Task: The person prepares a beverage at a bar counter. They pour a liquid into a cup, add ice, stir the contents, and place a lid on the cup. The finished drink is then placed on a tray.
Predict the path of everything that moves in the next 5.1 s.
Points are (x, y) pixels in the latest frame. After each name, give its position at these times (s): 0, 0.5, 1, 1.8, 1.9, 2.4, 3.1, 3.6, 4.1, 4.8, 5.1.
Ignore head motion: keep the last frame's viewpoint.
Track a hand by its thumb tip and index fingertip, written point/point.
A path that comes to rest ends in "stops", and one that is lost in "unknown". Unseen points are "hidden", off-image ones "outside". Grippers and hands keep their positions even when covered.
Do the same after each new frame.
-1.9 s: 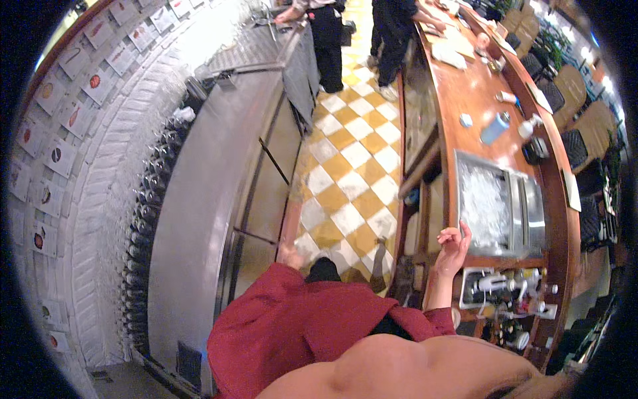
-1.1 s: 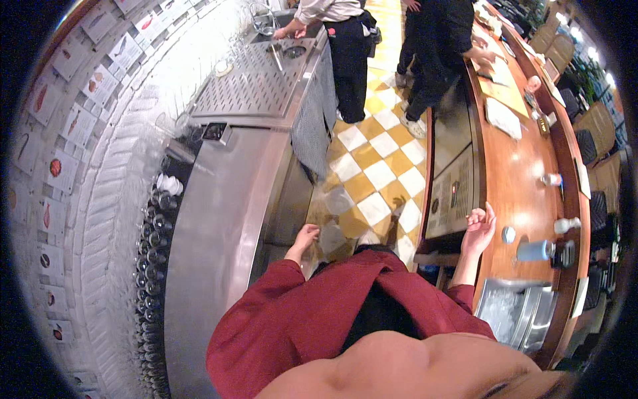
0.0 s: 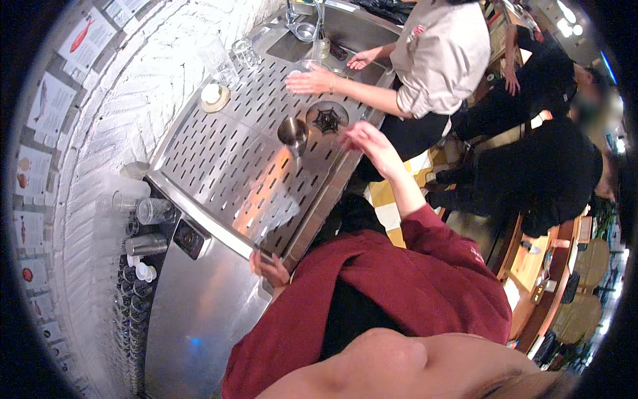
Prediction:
left hand: (271, 257)/(256, 253) (265, 274)/(253, 285) (280, 282)/(268, 294) (303, 300)/(292, 312) (300, 293)/(288, 304) (346, 320)/(342, 334) (338, 355)/(340, 354) (347, 394)/(348, 391) outside outside outside
right hand: (354, 135)/(345, 129) (335, 53)/(330, 54) (318, 63)/(316, 62) (324, 64)/(319, 64) (321, 41)/(320, 42) (208, 95)/(194, 94) (237, 382)/(231, 390) outside outside outside outside

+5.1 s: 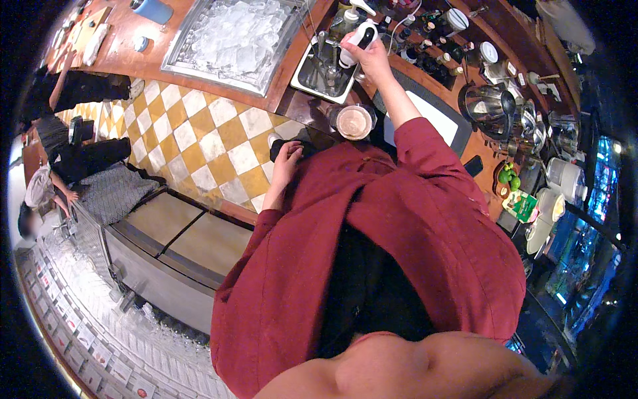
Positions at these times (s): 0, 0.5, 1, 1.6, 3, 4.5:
white electric hand frother: (358, 44) (355, 46) (431, 65) (387, 114) (372, 106) (370, 108)
left hand: (300, 150)/(299, 142) (300, 151)/(300, 144) (315, 149)/(312, 141) (335, 152)/(327, 126) (329, 149)/(315, 124) (284, 190)/(278, 185)
right hand: (342, 45)/(350, 37) (339, 51)/(347, 40) (422, 61)/(429, 49) (369, 118)/(381, 105) (355, 113)/(363, 102) (359, 108)/(368, 98)

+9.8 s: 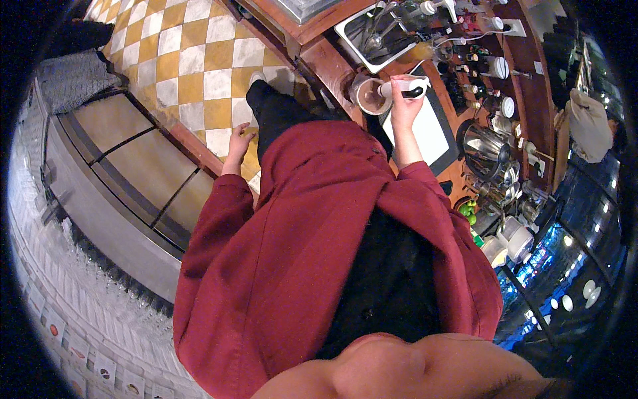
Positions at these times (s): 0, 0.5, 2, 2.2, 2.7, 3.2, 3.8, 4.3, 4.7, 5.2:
white electric hand frother: (405, 89) (405, 89) (406, 89) (405, 89) (420, 100) (440, 113) (425, 111) (424, 109) (437, 112) (459, 67)
left hand: (254, 133)/(249, 125) (256, 133)/(250, 123) (259, 136)/(253, 127) (258, 136)/(252, 126) (256, 134)/(250, 124) (255, 133)/(250, 123) (253, 130)/(249, 117) (296, 107)/(296, 90) (291, 111)/(288, 92) (266, 119)/(260, 103)
right hand: (390, 82)/(404, 79) (397, 80)/(408, 77) (395, 81)/(408, 78) (393, 83)/(408, 79) (410, 96)/(426, 90) (439, 114)/(450, 105) (409, 113)/(429, 102) (408, 110)/(427, 100) (429, 109)/(443, 103) (462, 60)/(469, 59)

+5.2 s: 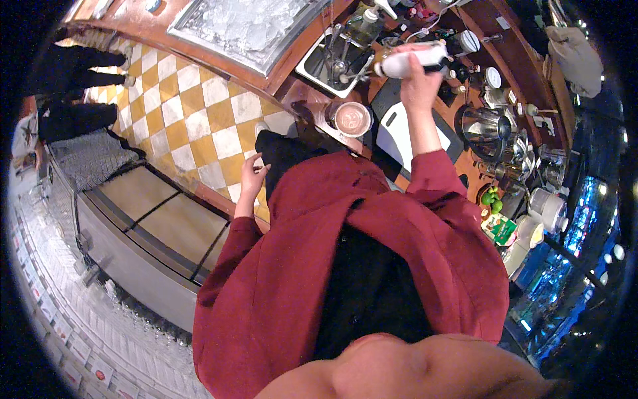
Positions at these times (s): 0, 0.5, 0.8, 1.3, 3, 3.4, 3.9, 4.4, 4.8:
white electric hand frother: (409, 62) (354, 42) (333, 43) (335, 46) (309, 61) (304, 59) stops
steel electric kettle with black handle: (484, 131) (484, 131) (484, 131) (484, 131) (482, 128) (488, 137) (419, 104) (395, 91) (392, 87)
left hand: (269, 167)/(260, 154) (263, 163)/(256, 151) (272, 107)/(267, 90) (267, 69)/(268, 49) (304, 70)/(298, 58) (304, 60)/(291, 55) (304, 68)/(291, 53) (247, 102)/(240, 88) (234, 158)/(229, 152)
right hand: (408, 54)/(415, 49) (333, 44)/(344, 38) (314, 52)/(327, 42) (315, 52)/(331, 44) (488, 146)/(493, 149) (506, 165)/(512, 162) (453, 119)/(457, 107) (419, 92)/(424, 80) (415, 84)/(421, 76)

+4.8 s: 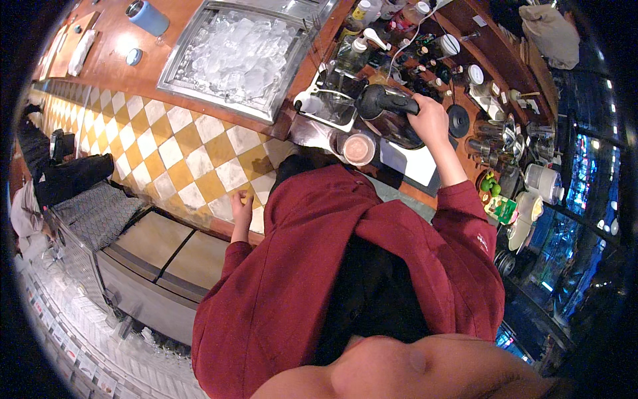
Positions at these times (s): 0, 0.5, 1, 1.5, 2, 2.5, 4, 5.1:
steel electric kettle with black handle: (390, 115) (403, 124) (404, 120) (399, 122) (402, 127) (399, 128) (412, 126) (476, 129)
left hand: (251, 197)/(245, 192) (249, 220)/(245, 220) (249, 219)/(246, 219) (249, 221)/(246, 222) (248, 220)/(246, 220) (247, 219)/(244, 220) (242, 209)/(239, 208) (251, 222)/(246, 221)
right hand: (411, 113)/(415, 103) (425, 120)/(426, 109) (428, 114)/(435, 106) (421, 115)/(428, 109) (424, 119)/(431, 112) (423, 122)/(429, 113) (445, 139)/(447, 129) (478, 147)/(486, 147)

